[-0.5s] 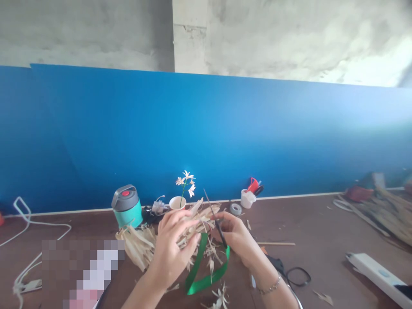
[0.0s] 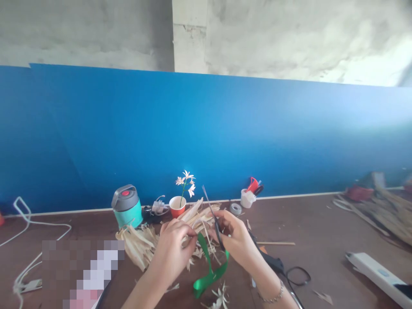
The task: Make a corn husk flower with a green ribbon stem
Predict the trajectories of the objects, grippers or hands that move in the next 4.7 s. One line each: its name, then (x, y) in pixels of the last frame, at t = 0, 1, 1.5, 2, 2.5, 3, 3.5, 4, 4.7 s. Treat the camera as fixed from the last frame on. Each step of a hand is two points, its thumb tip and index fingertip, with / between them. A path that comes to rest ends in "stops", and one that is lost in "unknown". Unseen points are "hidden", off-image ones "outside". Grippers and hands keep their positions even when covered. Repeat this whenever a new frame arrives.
green satin ribbon: (207, 276) (201, 265) (206, 274) (202, 277) (206, 278) (207, 282) (206, 286) (208, 285) (201, 275)
left hand: (191, 237)/(195, 240) (182, 217)/(181, 221) (200, 245)/(197, 244) (198, 228)/(205, 227) (202, 229)/(201, 234) (201, 229)/(204, 230) (201, 230)/(202, 230) (199, 230)/(202, 234) (196, 228)/(198, 231)
right hand: (211, 234)/(211, 219) (211, 244)/(210, 230) (205, 238)/(212, 222) (205, 231)/(214, 217) (205, 231)/(211, 220) (204, 233)/(207, 224) (201, 233)/(205, 224) (202, 233)/(210, 223) (200, 235)/(210, 221)

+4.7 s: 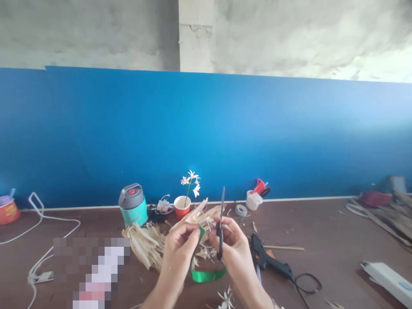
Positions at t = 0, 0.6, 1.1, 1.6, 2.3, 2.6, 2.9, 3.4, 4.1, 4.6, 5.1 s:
black-handled scissors: (221, 225) (219, 225) (217, 227) (219, 226) (219, 225) (219, 225) (218, 225) (219, 224) (216, 226) (214, 229) (212, 232)
green satin ribbon: (206, 276) (212, 284) (213, 281) (216, 286) (217, 289) (213, 290) (213, 291) (214, 294) (210, 291) (210, 290) (212, 288)
left hand: (202, 229)/(203, 232) (203, 229)/(200, 235) (202, 226)/(202, 236) (205, 229)/(203, 232) (204, 229)/(204, 235) (206, 232)/(206, 231) (207, 231)/(205, 232) (209, 232)/(207, 238) (207, 230)/(208, 238) (205, 232)/(206, 232) (202, 225)/(203, 224)
right hand: (206, 236)/(216, 222) (205, 235)/(214, 224) (204, 235)/(213, 225) (203, 237)/(214, 224) (204, 236)/(215, 224) (204, 235)/(215, 224) (206, 236)/(215, 225) (205, 234)/(213, 222) (208, 235)/(214, 226) (207, 239)/(211, 229) (220, 241)/(217, 237)

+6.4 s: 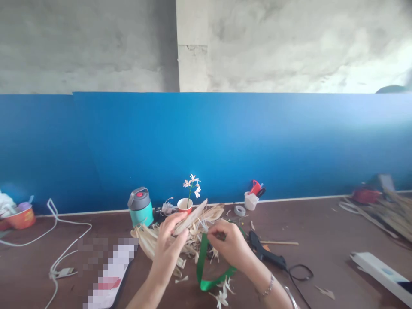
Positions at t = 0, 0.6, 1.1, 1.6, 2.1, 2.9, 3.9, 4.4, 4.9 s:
black hot glue gun: (262, 252) (262, 252) (260, 252) (259, 251) (228, 251) (219, 259) (220, 260) (225, 246) hidden
left hand: (185, 227)/(187, 214) (197, 248)/(199, 252) (196, 242)/(196, 246) (194, 240)/(195, 243) (193, 239)/(193, 244) (194, 243)/(195, 248) (194, 244)/(194, 249) (189, 236)/(189, 242) (191, 239)/(191, 243)
right hand: (212, 236)/(210, 242) (211, 247)/(207, 255) (235, 229)/(227, 224) (275, 261)/(263, 246) (223, 255)/(226, 259) (221, 268)/(223, 272) (221, 270)/(224, 274) (220, 272)/(216, 236) unknown

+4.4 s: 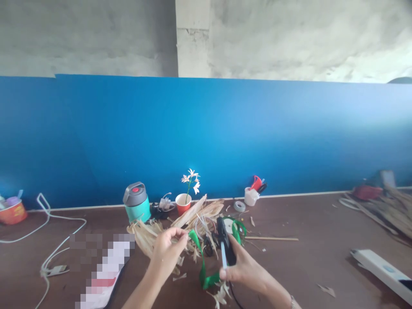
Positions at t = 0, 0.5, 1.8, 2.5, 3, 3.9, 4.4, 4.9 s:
black hot glue gun: (225, 245) hidden (220, 261) (222, 260) (222, 260) (223, 258) (225, 258) hidden
left hand: (187, 234)/(187, 239) (189, 236)/(189, 241) (193, 242)/(193, 247) (193, 241)/(193, 246) (194, 241)/(193, 246) (193, 240)/(193, 246) (192, 243)/(193, 246) (191, 236)/(191, 242)

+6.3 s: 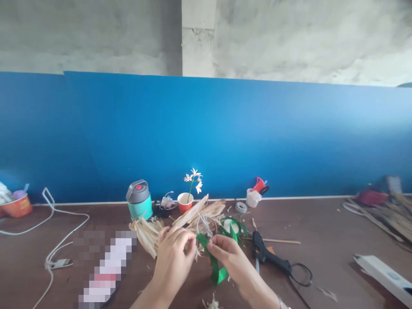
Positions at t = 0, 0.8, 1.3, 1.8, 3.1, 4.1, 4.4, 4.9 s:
green satin ribbon: (216, 268) (209, 247) (217, 247) (221, 254) (242, 282) (229, 280) (229, 280) (226, 275)
left hand: (189, 239)/(195, 243) (191, 241)/(196, 249) (201, 252)/(204, 264) (202, 255)/(208, 262) (202, 256)/(210, 262) (198, 254)/(207, 257) (196, 253)/(207, 256) (194, 242)/(203, 248)
right hand: (205, 241)/(209, 251) (221, 253)/(212, 257) (217, 234)/(216, 239) (211, 244)/(211, 244) (223, 241)/(223, 245) (212, 242)/(210, 244) (212, 243)/(210, 245) (211, 238)/(210, 240)

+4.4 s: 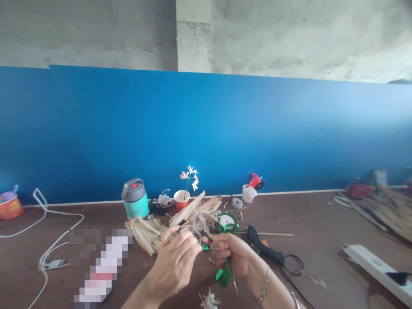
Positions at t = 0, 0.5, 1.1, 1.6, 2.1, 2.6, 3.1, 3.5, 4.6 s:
green satin ribbon: (224, 273) (222, 269) (212, 260) (214, 267) (218, 258) (214, 268) (214, 265) (215, 265) (219, 266)
left hand: (192, 249)/(203, 251) (190, 238)/(198, 244) (189, 230)/(188, 234) stops
right hand: (208, 238)/(206, 240) (207, 234)/(206, 236) (204, 224)/(203, 230) (205, 230)/(200, 231) (205, 222)/(204, 219) (191, 229)/(194, 234) (197, 222)/(199, 233) (197, 226)/(199, 233) (199, 230)/(199, 239)

